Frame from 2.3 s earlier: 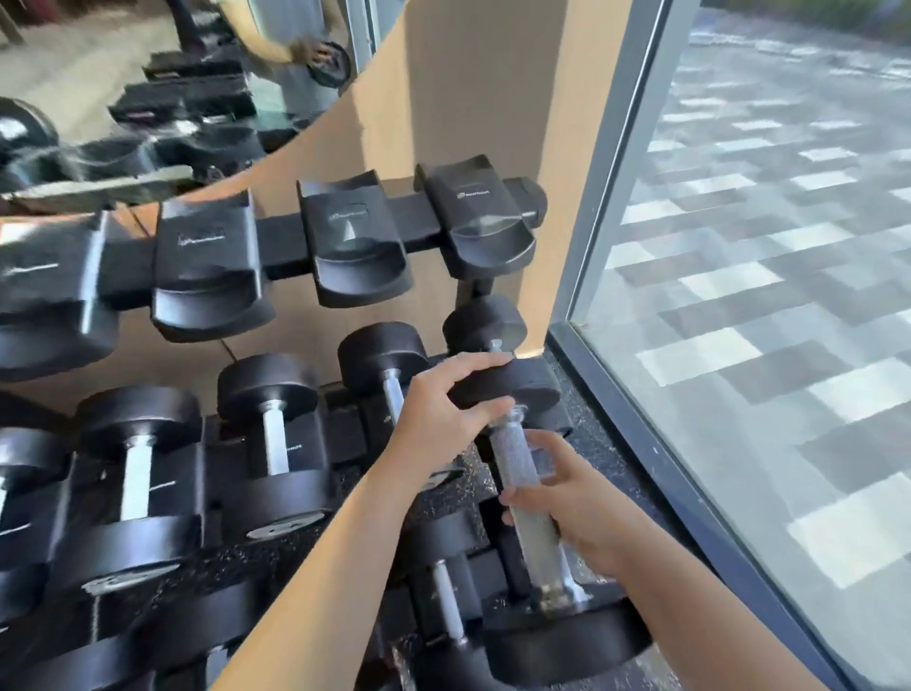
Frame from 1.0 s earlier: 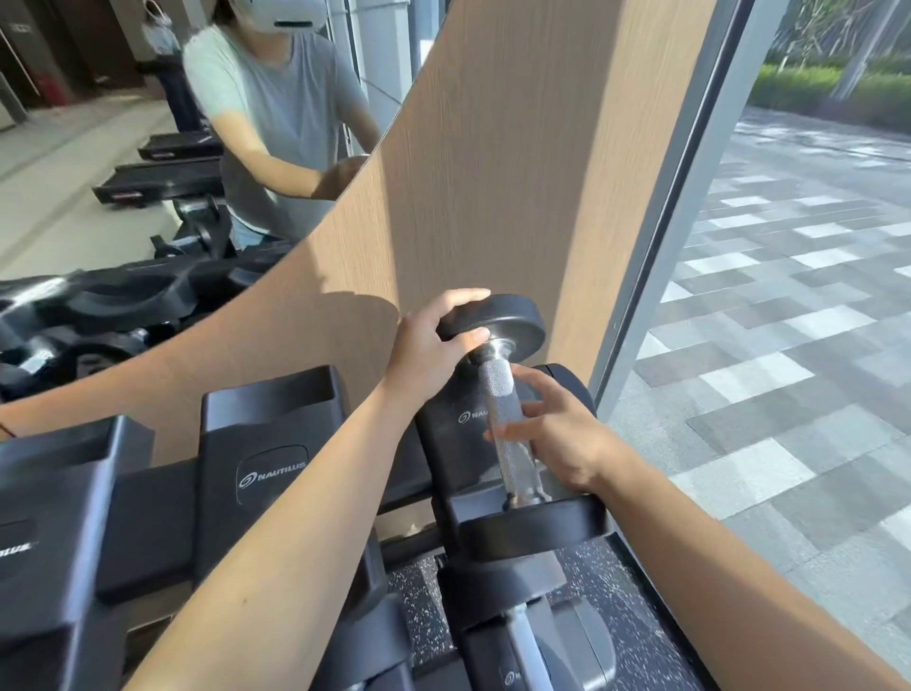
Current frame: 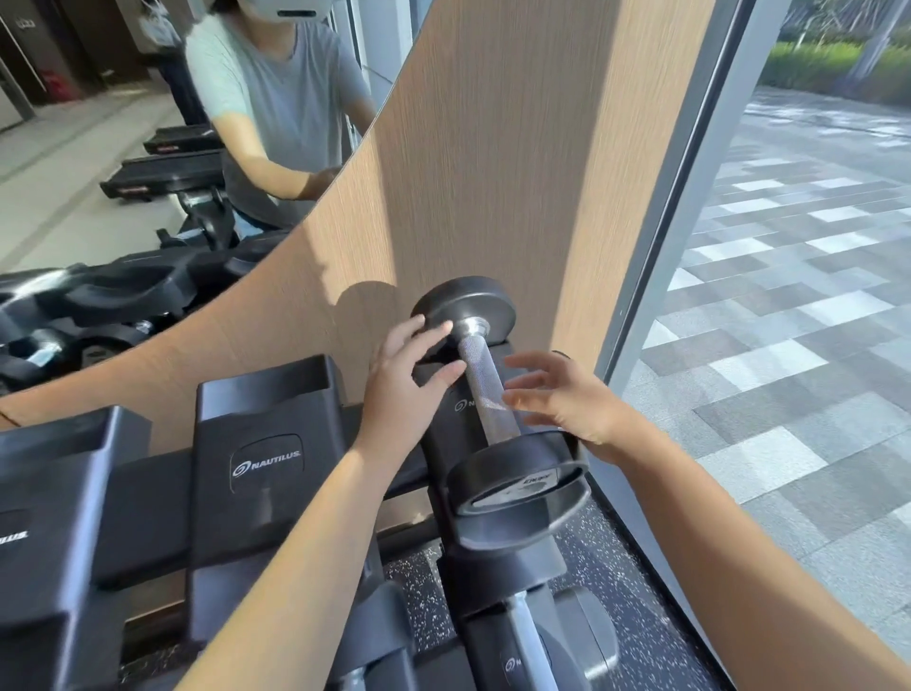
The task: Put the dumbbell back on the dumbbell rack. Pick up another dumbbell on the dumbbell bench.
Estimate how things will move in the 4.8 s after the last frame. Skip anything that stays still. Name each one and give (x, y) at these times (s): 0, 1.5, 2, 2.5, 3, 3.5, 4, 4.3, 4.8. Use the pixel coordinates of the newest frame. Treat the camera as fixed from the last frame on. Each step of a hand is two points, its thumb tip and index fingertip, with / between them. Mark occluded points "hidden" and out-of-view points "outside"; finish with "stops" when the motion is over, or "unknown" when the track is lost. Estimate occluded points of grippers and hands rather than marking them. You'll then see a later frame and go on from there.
left hand: (458, 364)/(449, 323) (505, 481)/(515, 440) (476, 571)/(468, 508) outside unknown
right hand: (498, 398)/(496, 366) (552, 469)/(553, 430) (558, 530)/(564, 470) outside unknown

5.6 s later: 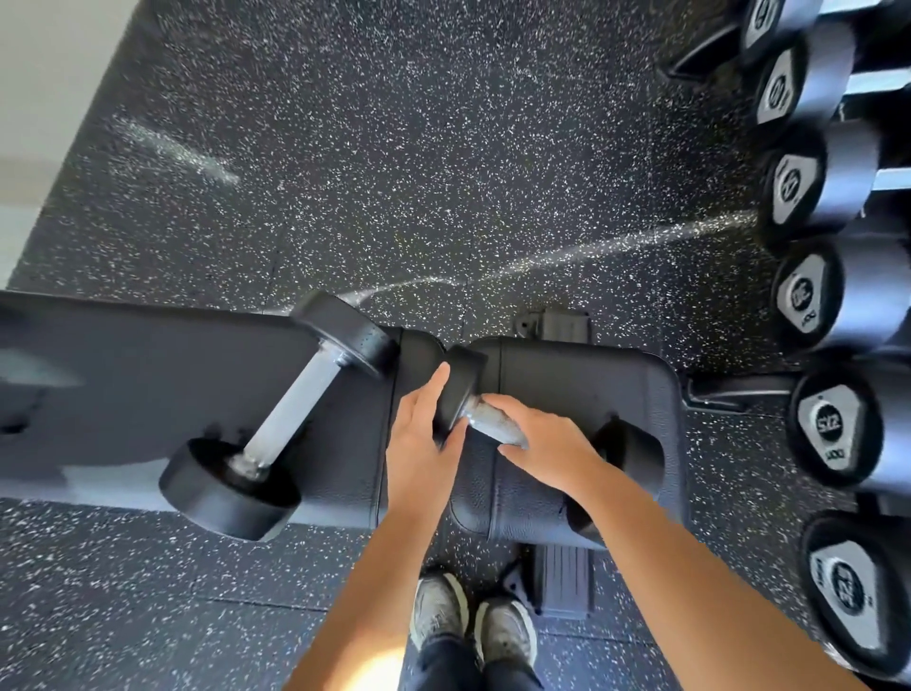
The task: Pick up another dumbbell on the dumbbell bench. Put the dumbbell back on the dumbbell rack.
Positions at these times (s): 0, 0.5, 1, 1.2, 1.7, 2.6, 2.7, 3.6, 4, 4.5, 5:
black dumbbell marked 4: (534, 442) (530, 613) outside hidden hidden hidden hidden hidden hidden hidden hidden
left hand: (462, 420)/(449, 362) (461, 544)/(460, 480) (623, 650)/(647, 524) unknown
right hand: (503, 441)/(481, 391) (504, 608)/(486, 525) outside/(603, 597) outside/(902, 676) unknown

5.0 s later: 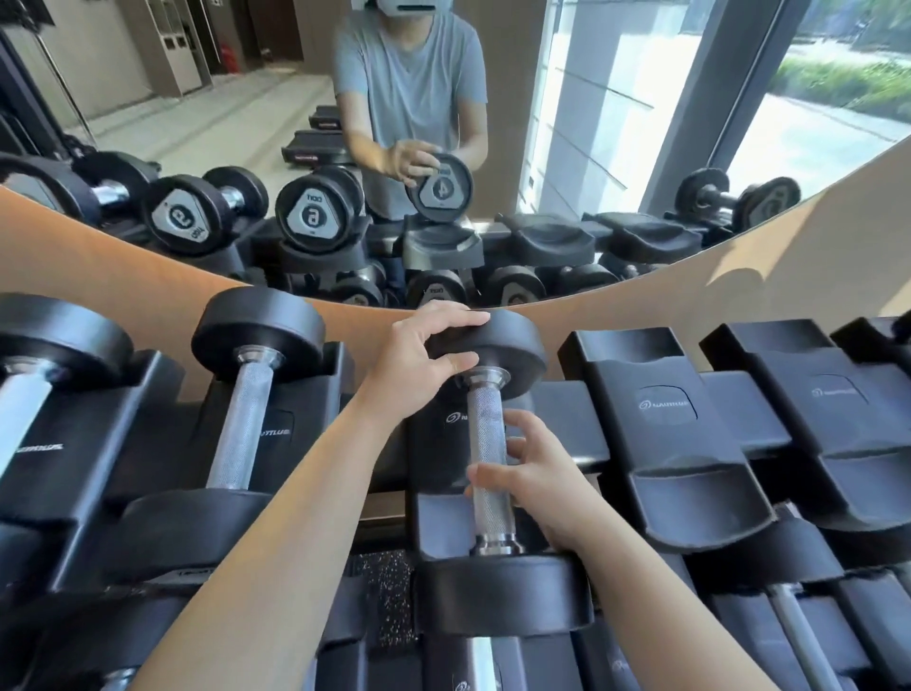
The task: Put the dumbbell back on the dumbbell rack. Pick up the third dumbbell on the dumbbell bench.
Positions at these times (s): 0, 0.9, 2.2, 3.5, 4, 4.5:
black dumbbell marked 4: (490, 459) (482, 406) (518, 558) outside stops
left hand: (474, 359)/(486, 307) (461, 327)/(469, 285) (483, 540)/(470, 472) unknown
right hand: (466, 472)/(479, 418) (463, 417)/(476, 368) (528, 534)/(533, 468) unknown

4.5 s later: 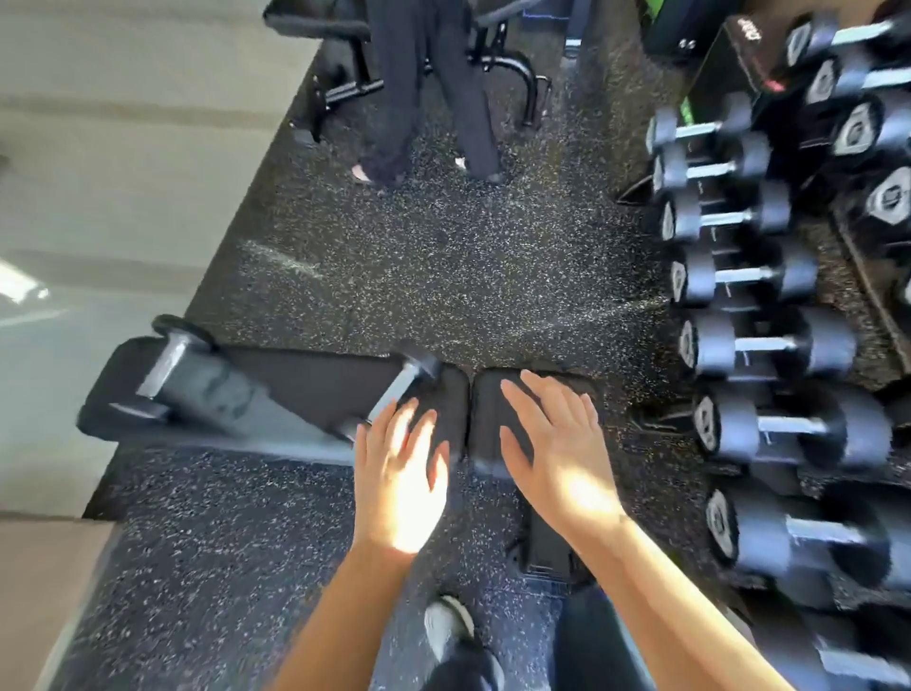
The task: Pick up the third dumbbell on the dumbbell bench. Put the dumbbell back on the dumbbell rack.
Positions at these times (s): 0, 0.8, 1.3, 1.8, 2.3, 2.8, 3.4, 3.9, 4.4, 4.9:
black dumbbell marked 4: (391, 395) (391, 395) (391, 395) (392, 397) (400, 403) (401, 319) (435, 336) (593, 496) outside outside
left hand: (437, 446)/(429, 420) (363, 420)/(338, 401) (380, 423)/(349, 415) (376, 422)/(337, 417) (354, 383)/(350, 344) (347, 270)/(339, 223) (416, 247)/(441, 191) (642, 390)/(729, 357) outside outside
right hand: (508, 430)/(508, 386) (383, 400)/(369, 371) (384, 413)/(367, 400) (387, 416)/(376, 414) (376, 409)/(367, 390) (383, 326)/(362, 289) (405, 326)/(416, 271) (564, 469)/(607, 428) outside outside

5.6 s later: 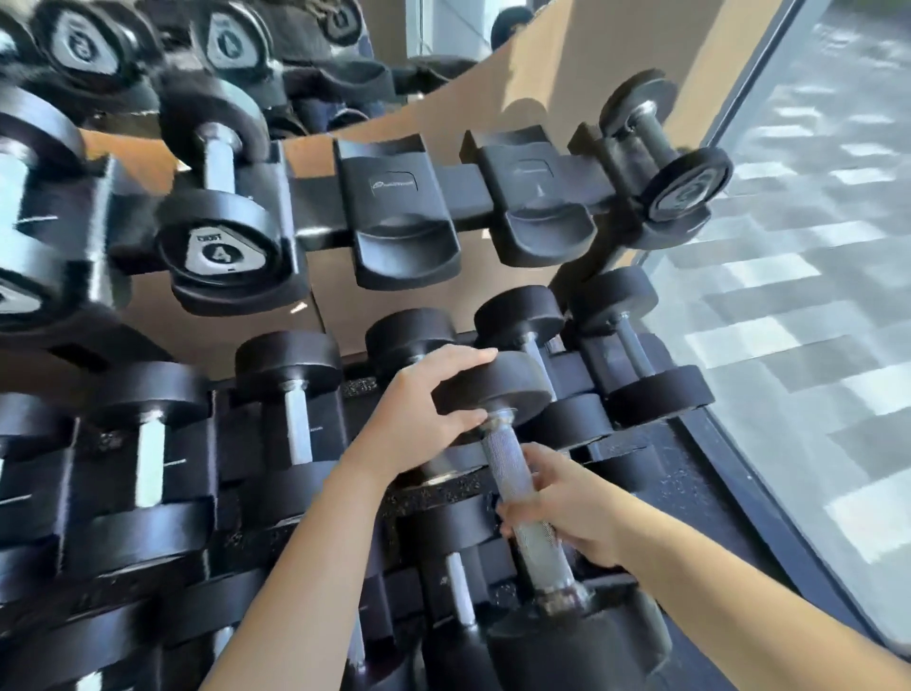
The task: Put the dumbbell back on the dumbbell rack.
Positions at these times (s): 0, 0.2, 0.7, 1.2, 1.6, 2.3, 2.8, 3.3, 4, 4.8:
black dumbbell marked 4: (524, 506) (525, 465) (588, 332) (565, 236) (460, 195) (398, 168) (393, 166) (398, 137) (395, 140) (394, 152)
left hand: (483, 412)/(496, 349) (484, 378)/(500, 318) (548, 274)/(565, 220) (528, 176)/(544, 120) (430, 130)/(437, 85) (366, 108)/(366, 50) (362, 126)/(355, 80) (387, 206)/(380, 166) (391, 205)/(382, 163) (375, 252)/(367, 221)
right hand: (503, 524)/(488, 469) (501, 476)/(490, 434) (563, 356)/(553, 322) (541, 257)/(531, 235) (439, 204)/(435, 191) (381, 168)/(389, 155) (385, 169)/(388, 159) (407, 184)/(400, 172) (415, 206)/(414, 175) (436, 240)/(439, 195)

